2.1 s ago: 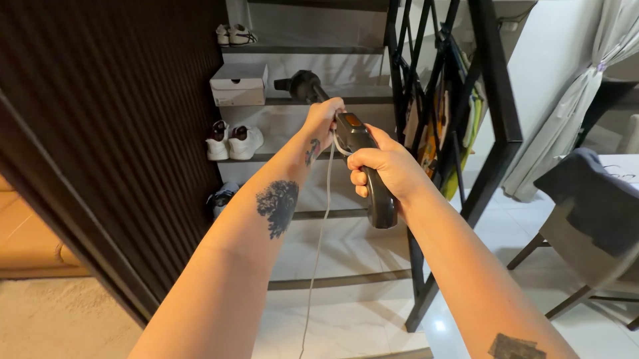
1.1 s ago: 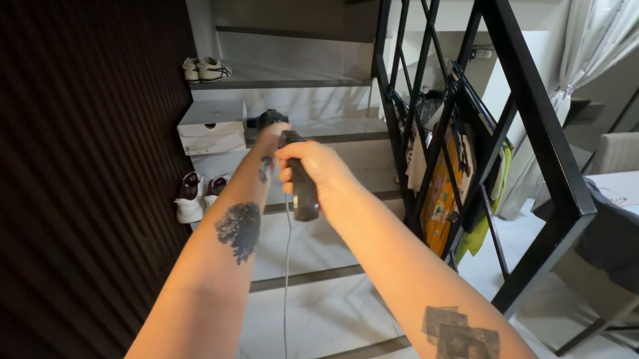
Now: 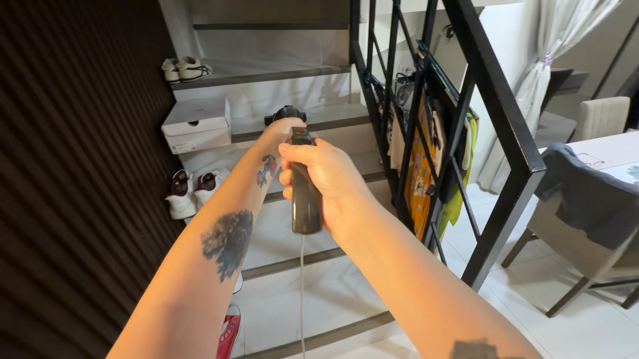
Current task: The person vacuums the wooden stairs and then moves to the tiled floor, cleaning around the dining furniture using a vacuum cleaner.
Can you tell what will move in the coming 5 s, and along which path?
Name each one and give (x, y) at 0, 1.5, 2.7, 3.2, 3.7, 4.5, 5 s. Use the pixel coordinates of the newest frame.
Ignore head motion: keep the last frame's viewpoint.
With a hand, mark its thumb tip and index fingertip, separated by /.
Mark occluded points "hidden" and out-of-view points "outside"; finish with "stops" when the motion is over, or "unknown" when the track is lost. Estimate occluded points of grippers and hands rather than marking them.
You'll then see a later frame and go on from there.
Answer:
black stick vacuum cleaner: (300, 137) (382, 109) (443, 169) (504, 252) outside outside outside
grey power cord: (302, 279) (359, 180) (345, 225) (381, 328) outside outside outside
left hand: (304, 123)/(301, 135) (378, 97)/(377, 103) (379, 156)/(377, 162) unknown
right hand: (283, 148)/(289, 150) (386, 103)/(383, 104) unknown

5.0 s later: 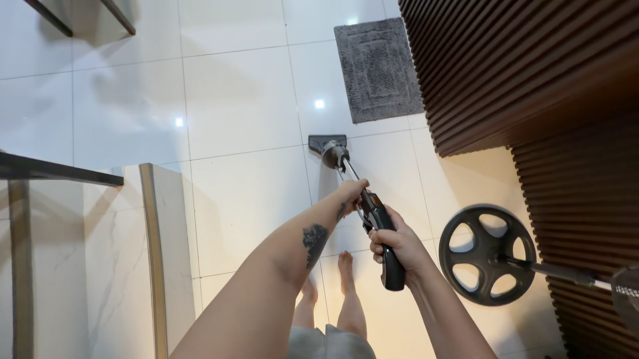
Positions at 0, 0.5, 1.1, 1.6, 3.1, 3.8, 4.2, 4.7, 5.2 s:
black stick vacuum cleaner: (351, 175) (355, 127) (346, 26) (349, 48) (299, 21) (330, 99) (357, 127) (319, 81) (236, 28)
grey power cord: (340, 177) (351, 177) (348, 101) (301, 120) (263, 99) (277, 143) (286, 156) (266, 122) (239, 95)
left hand: (367, 181)/(367, 190) (342, 177)/(331, 187) (348, 118)/(345, 122) (291, 141)/(290, 143) (253, 120)/(255, 128) (256, 145)/(256, 152) (258, 146)/(258, 152) (246, 136)/(250, 143) (240, 123)/(246, 130)
right hand: (374, 236)/(374, 206) (365, 168)/(365, 157) (351, 52)/(353, 49) (362, 88)/(365, 74) (315, 50)/(318, 43) (373, 132)/(364, 117) (426, 150)/(410, 135) (369, 102)/(357, 90) (273, 49)/(266, 39)

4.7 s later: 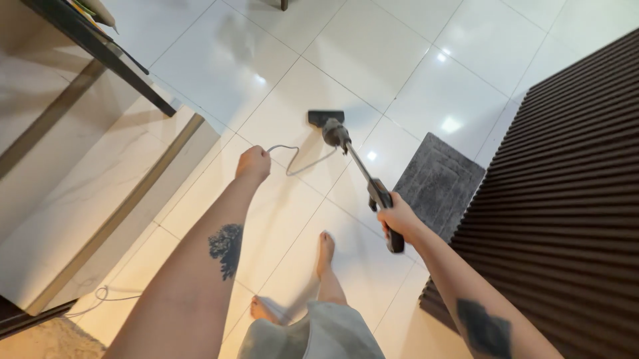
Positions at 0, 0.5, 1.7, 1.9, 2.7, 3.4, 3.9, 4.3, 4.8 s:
black stick vacuum cleaner: (358, 163) (336, 67) (362, 169) (361, 125) (342, 90) (328, 139) (273, 45) (272, 80) (297, 151)
grey power cord: (293, 155) (291, 118) (309, 156) (298, 133) (269, 102) (262, 135) (242, 103) (230, 119) (252, 152)
left hand: (267, 153)/(267, 159) (271, 140)/(272, 147) (286, 153)/(285, 160) (278, 147)/(282, 155) (249, 114)/(252, 125) (236, 130)/(239, 140) (235, 124)/(239, 133) (223, 136)/(227, 145) (232, 144)/(233, 151)
right hand: (381, 216)/(383, 196) (350, 104)/(353, 92) (378, 226)/(384, 208) (366, 170)/(369, 174) (347, 143)/(349, 144) (368, 196)/(367, 192) (294, 83)/(297, 83) (297, 129)/(300, 127) (349, 206)/(346, 198)

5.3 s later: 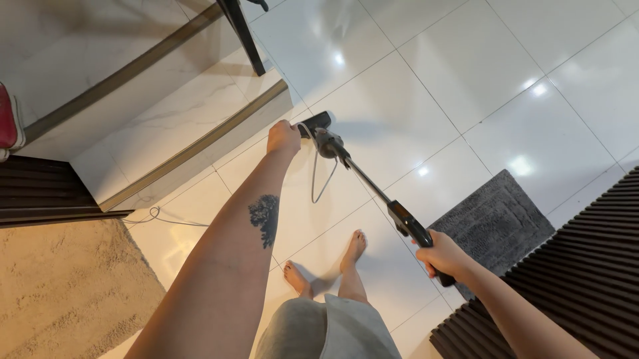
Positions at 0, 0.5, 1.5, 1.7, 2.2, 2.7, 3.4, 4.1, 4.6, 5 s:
black stick vacuum cleaner: (366, 179) (366, 159) (331, 87) (316, 57) outside outside outside (388, 51) (442, 106) (406, 49)
grey power cord: (316, 160) (313, 139) (309, 56) (297, 46) outside outside outside (357, 43) (401, 56) (378, 30)
left hand: (295, 126)/(292, 132) (295, 113)/(293, 123) (278, 58)/(282, 64) (277, 36)/(281, 41) outside/(270, 4) outside outside (335, 32)/(338, 34) (374, 30)/(374, 36) (361, 10)/(362, 13)
right hand: (419, 256)/(414, 243) (417, 227)/(418, 222) (367, 137)/(365, 135) (344, 106)/(346, 106) (306, 27)/(308, 28) outside outside/(321, 1) (437, 96)/(438, 96) (515, 161)/(513, 162) (449, 95)/(452, 97)

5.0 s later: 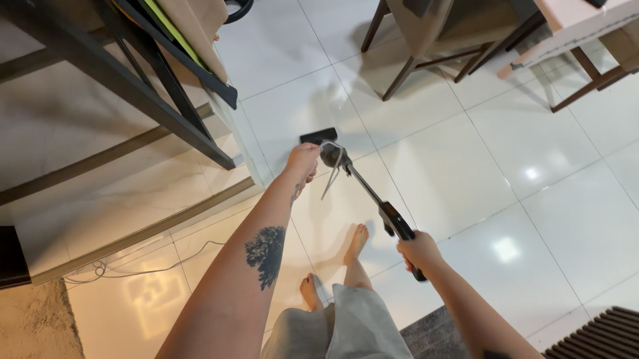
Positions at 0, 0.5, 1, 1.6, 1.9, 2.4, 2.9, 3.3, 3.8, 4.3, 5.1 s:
black stick vacuum cleaner: (364, 185) (342, 97) (335, 33) outside (308, 19) (356, 74) (412, 140) (448, 188) (499, 236) (510, 196) (500, 111)
grey power cord: (334, 170) (309, 100) (297, 76) (279, 54) (294, 57) (329, 92) (385, 156) (445, 202) (368, 292) (491, 172) (437, 105)
left hand: (319, 149)/(321, 150) (297, 115)/(299, 117) (288, 94)/(291, 97) (275, 81)/(277, 79) (288, 80)/(290, 83) (318, 107)/(319, 111) (367, 166)/(370, 170) (436, 208)/(439, 211) (522, 223)/(522, 225) (485, 178)/(485, 177) (422, 123)/(425, 122)
right hand: (399, 246)/(402, 247) (367, 140)/(368, 141) (371, 65)/(374, 64) (330, 39)/(332, 41) (334, 62)/(334, 64) (386, 114)/(386, 116) (442, 190)/(442, 191) (484, 249)/(486, 249) (523, 297)/(524, 298) (530, 251)/(530, 252) (566, 162)/(566, 160)

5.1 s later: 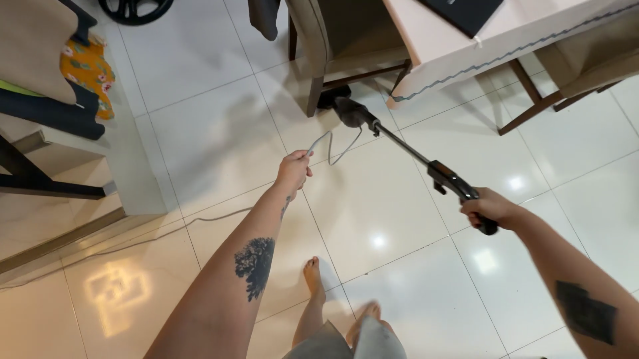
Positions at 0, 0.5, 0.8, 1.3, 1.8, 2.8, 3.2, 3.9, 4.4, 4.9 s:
black stick vacuum cleaner: (401, 145) (403, 124) (381, 137) (386, 148) (404, 183) (371, 143) (383, 172) (392, 132) (404, 194) (435, 264)
grey power cord: (324, 138) (345, 131) (337, 133) (334, 157) (349, 163) (335, 161) (352, 151) (348, 159) (366, 209) (413, 260)
left hand: (305, 158)/(313, 156) (329, 142)/(332, 147) (323, 149)/(327, 152) (322, 171)/(326, 177) (335, 164)/(335, 166) (325, 175)/(328, 179) (342, 162)/(343, 166) (335, 175)/(336, 179) (344, 217)/(348, 221) (406, 259)/(396, 267)
right hand: (461, 210)/(463, 207) (471, 192)/(470, 187) (425, 207)/(425, 203) (431, 223)/(431, 219) (460, 281)/(461, 279) (385, 223)/(387, 225) (382, 253)/(384, 260) (381, 197)/(383, 196) (404, 277)/(406, 279) outside

